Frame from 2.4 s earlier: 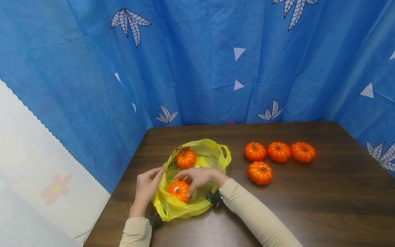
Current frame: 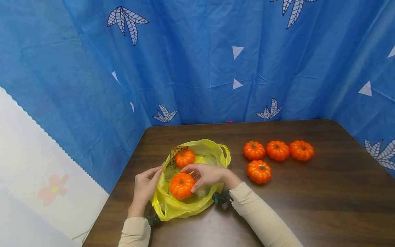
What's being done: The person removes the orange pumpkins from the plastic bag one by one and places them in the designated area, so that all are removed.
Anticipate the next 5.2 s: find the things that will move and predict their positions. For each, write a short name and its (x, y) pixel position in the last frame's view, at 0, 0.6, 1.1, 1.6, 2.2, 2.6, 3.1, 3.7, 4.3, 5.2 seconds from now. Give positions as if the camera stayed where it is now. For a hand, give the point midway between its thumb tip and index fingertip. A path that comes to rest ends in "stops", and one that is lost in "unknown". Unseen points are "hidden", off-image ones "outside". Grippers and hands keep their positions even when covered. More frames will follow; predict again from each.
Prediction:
small orange pumpkin: (182, 186) (183, 187) (185, 188) (198, 179) (214, 183) (228, 174) (245, 169) (261, 164) (275, 160) (285, 162)
right hand: (185, 184) (186, 184) (187, 186) (202, 177) (219, 181) (234, 172) (251, 165) (267, 161) (283, 159) (293, 160)

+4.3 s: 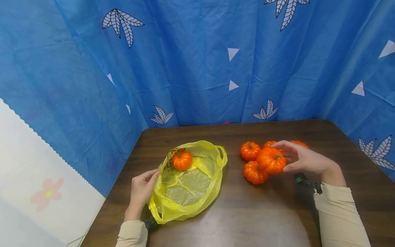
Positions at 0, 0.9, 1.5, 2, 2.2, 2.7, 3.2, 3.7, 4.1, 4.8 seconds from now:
small orange pumpkin: (271, 161) (282, 162) (282, 165) (281, 168) (281, 169) (281, 171) stops
right hand: (278, 159) (289, 160) (289, 163) (289, 167) (289, 168) (288, 169) (287, 170) (288, 170) (288, 169) (289, 160)

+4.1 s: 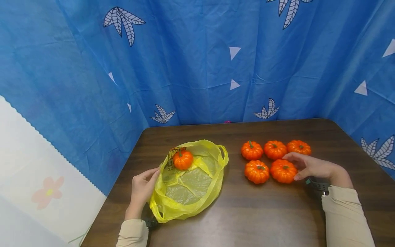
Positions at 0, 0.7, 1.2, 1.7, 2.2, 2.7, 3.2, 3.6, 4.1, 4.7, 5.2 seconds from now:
right hand: (290, 169) (291, 159) (270, 158) (258, 156) (239, 156) (216, 160) (202, 160) (197, 157) (189, 156) (188, 159) (188, 161)

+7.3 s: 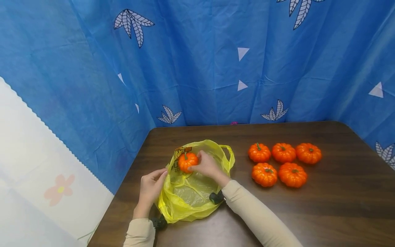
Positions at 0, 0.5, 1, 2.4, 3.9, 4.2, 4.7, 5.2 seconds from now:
small orange pumpkin: (188, 163) (188, 164) (186, 165) (197, 170) (231, 160) (239, 158) (257, 154) (277, 152)
right hand: (192, 165) (191, 165) (191, 166) (203, 170) (237, 156) (246, 153) (264, 147) (285, 147)

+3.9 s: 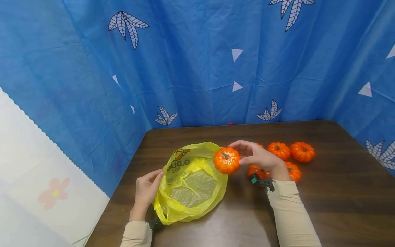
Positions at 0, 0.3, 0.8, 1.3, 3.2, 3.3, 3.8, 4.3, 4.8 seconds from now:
small orange pumpkin: (226, 160) (235, 157) (252, 154) (272, 151) (312, 163) (313, 164) (320, 167) (322, 169) (321, 170)
right hand: (233, 156) (241, 153) (259, 147) (279, 146) (322, 162) (323, 162) (330, 164) (333, 167) (333, 169)

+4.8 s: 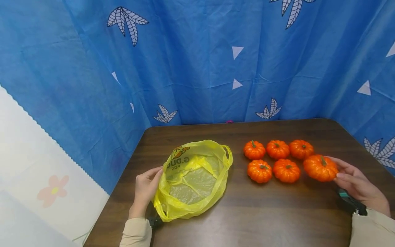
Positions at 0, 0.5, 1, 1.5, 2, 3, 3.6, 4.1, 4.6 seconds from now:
small orange pumpkin: (320, 168) (317, 169) (315, 169) (314, 170) stops
right hand: (332, 168) (330, 168) (328, 167) (326, 168) (325, 168) (321, 168) stops

